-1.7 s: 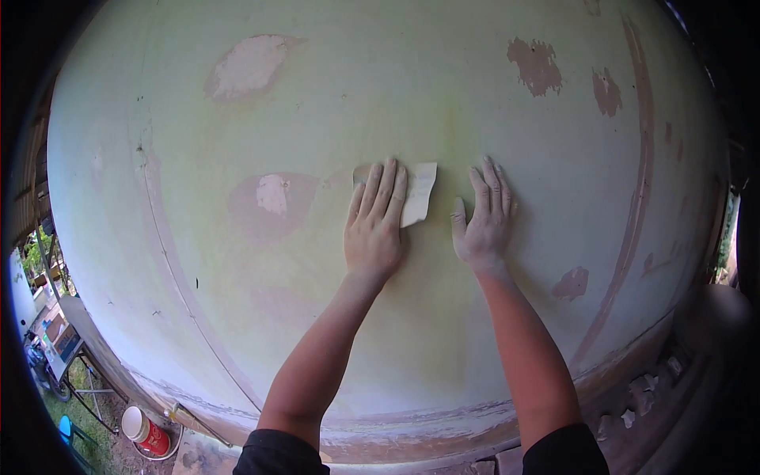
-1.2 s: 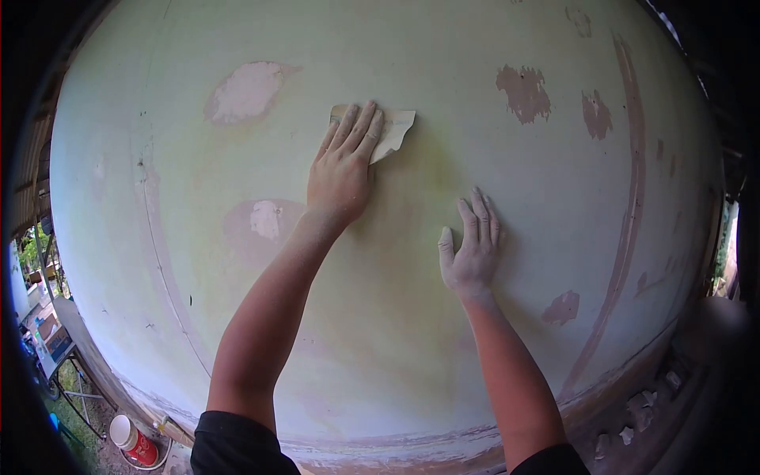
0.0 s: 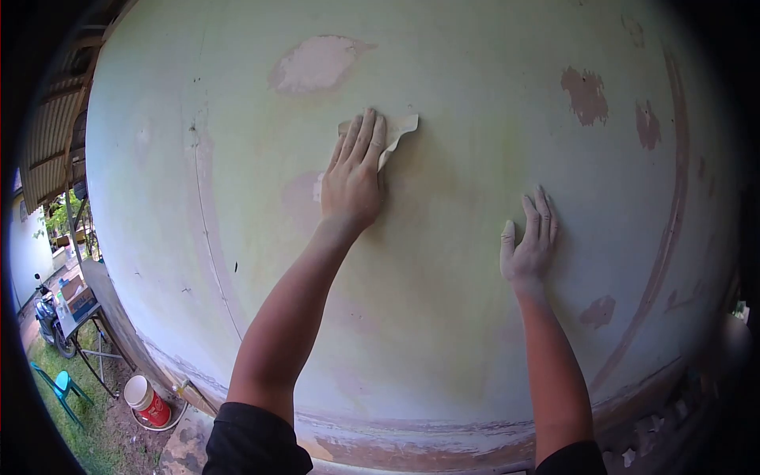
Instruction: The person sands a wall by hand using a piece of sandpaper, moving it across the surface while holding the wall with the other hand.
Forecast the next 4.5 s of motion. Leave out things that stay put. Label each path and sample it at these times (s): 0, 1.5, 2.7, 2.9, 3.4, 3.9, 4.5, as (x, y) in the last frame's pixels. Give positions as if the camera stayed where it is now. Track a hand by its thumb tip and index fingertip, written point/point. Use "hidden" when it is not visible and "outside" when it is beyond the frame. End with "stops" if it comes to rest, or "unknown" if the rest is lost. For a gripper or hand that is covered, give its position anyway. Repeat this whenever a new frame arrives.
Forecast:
piece of sandpaper: (382, 138) (428, 203) (432, 145) (399, 137) (476, 157) (460, 147) (423, 147)
left hand: (374, 162)/(380, 120) (412, 210)/(418, 202) (264, 160)/(263, 125) (260, 158)/(261, 127) (258, 164)/(263, 135) (250, 165)/(251, 134) (244, 169)/(247, 139)
right hand: (512, 222)/(526, 195) (494, 218)/(504, 192) (413, 157)/(409, 129) (375, 131)/(387, 111) (441, 146)/(452, 129) (435, 155)/(441, 134) (389, 157)/(405, 136)

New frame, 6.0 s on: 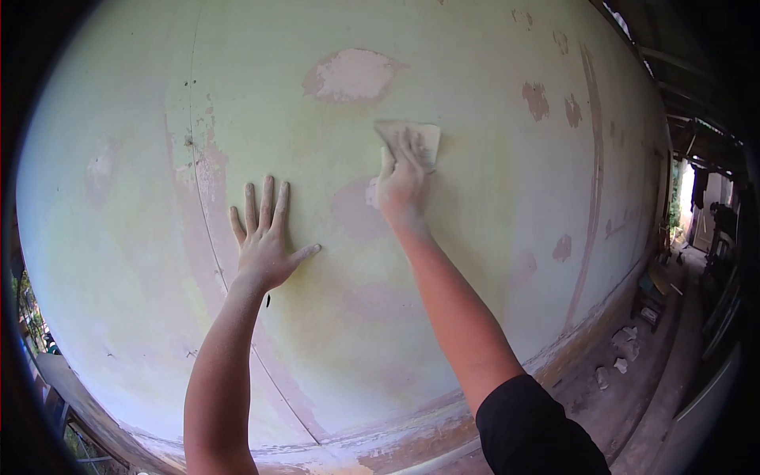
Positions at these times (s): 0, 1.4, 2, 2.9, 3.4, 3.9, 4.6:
piece of sandpaper: (410, 142) (413, 176) (438, 131) (407, 179) (429, 127) (453, 118) (382, 167)
right hand: (394, 153)/(404, 138) (395, 190)/(401, 171) (419, 137)/(429, 118) (394, 189)/(395, 168) (411, 143)/(416, 126) (437, 127)/(443, 116) (349, 184)/(348, 153)

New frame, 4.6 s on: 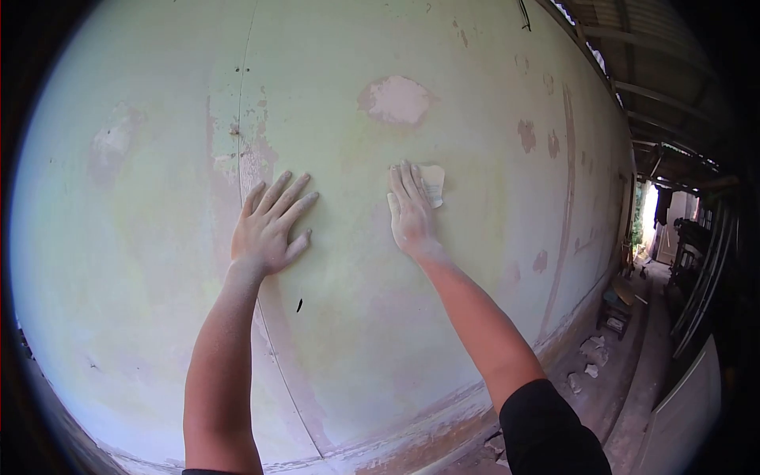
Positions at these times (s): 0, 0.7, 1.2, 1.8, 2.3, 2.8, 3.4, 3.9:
piece of sandpaper: (420, 184) (406, 173) (470, 188) (471, 209) (402, 288) (453, 214) (476, 201) (488, 289)
left hand: (303, 230)/(313, 192) (299, 230)/(305, 198) (297, 233)/(303, 201) (294, 238)/(302, 204) (297, 237)/(305, 203) (365, 274)/(366, 237) (348, 262)/(349, 226) (347, 284)/(347, 249)
right hand: (389, 196)/(390, 169) (382, 179)/(384, 160) (448, 184)/(450, 169) (449, 213)/(452, 199) (387, 312)/(376, 297) (432, 220)/(436, 199) (446, 205)/(451, 185) (466, 293)/(471, 277)

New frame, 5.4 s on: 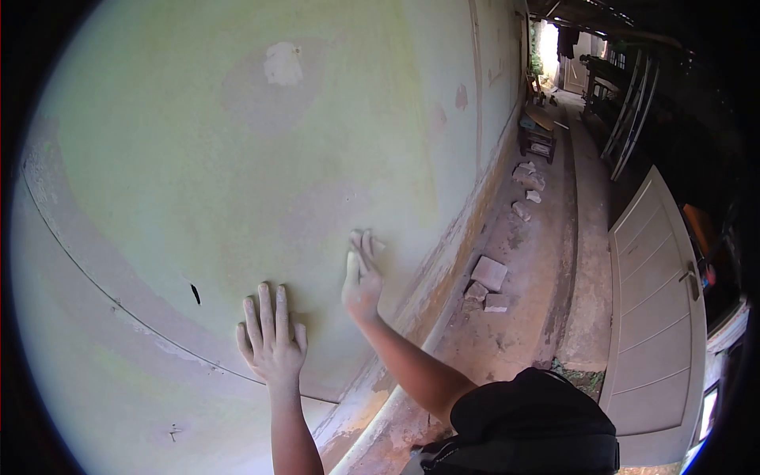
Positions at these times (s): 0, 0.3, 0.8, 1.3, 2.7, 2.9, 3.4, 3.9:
piece of sandpaper: (368, 245) (397, 223) (400, 215) (400, 223) (405, 257) (424, 233) (410, 241) (402, 235)
left hand: (285, 319)/(277, 287) (287, 321)/(279, 290) (303, 321)/(288, 284) (310, 322)/(299, 280) (344, 285)/(326, 269) stops
right hand: (351, 256)/(351, 240) (383, 231)/(382, 220) (391, 220)/(388, 211) (387, 229)/(387, 217) (391, 257)/(397, 243) (416, 234)/(421, 227) (396, 249)/(401, 234) (391, 243)/(396, 226)

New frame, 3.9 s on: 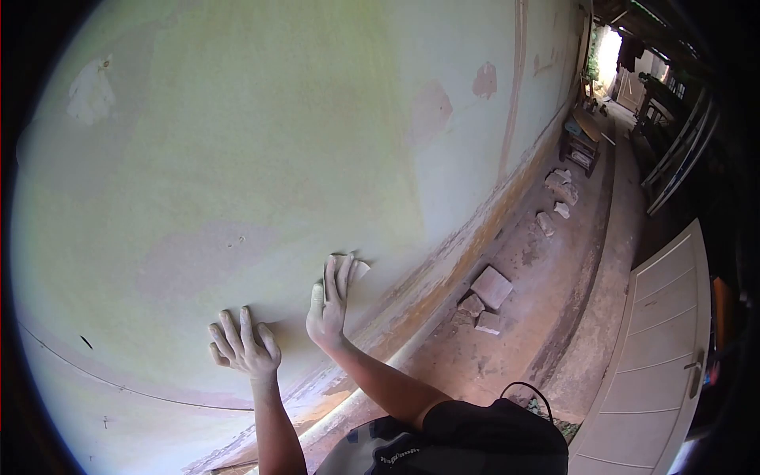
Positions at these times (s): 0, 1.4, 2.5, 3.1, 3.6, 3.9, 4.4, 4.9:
piece of sandpaper: (350, 268) (412, 246) (350, 240) (343, 249) (317, 266) (409, 252) (401, 252) (373, 257)
left hand: (256, 325)/(238, 306) (257, 325)/(239, 307) (257, 326)/(239, 309) (261, 327)/(239, 308) (271, 327)/(242, 306) stops
right hand: (332, 278)/(346, 254) (368, 258)/(371, 240) (327, 264)/(325, 244) (325, 273)/(323, 253) (316, 283)/(313, 263) (386, 256)/(390, 242) (378, 261)/(381, 246) (356, 277)/(359, 262)

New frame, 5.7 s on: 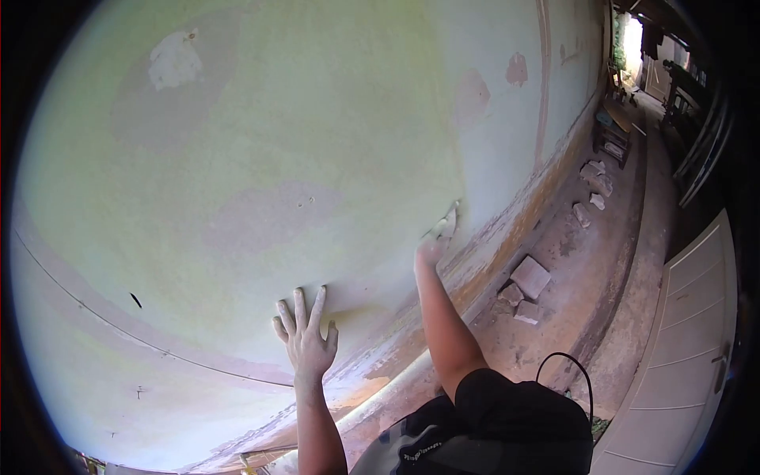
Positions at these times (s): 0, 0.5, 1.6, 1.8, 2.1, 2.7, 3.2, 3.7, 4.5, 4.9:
piece of sandpaper: (446, 222) (405, 252) (388, 253) (418, 239) (440, 223) (454, 232) (417, 235) (359, 282) (390, 278) (450, 231)
left hand: (333, 327)/(319, 290) (309, 307)/(270, 287) (318, 316)/(277, 287) (314, 317)/(273, 285) (318, 316)/(278, 284) (318, 317)/(283, 286) (302, 316)/(308, 280) (307, 286)/(326, 265) (352, 264)/(367, 244) (352, 264)/(367, 244)
right hand: (441, 218)/(452, 206) (389, 260)/(400, 244) (383, 261)/(387, 243) (403, 253)/(406, 238) (428, 234)/(432, 223) (443, 232)/(448, 221) (390, 244)/(412, 223) (349, 290)/(364, 267) (382, 283)/(393, 270) (441, 238)/(444, 232)

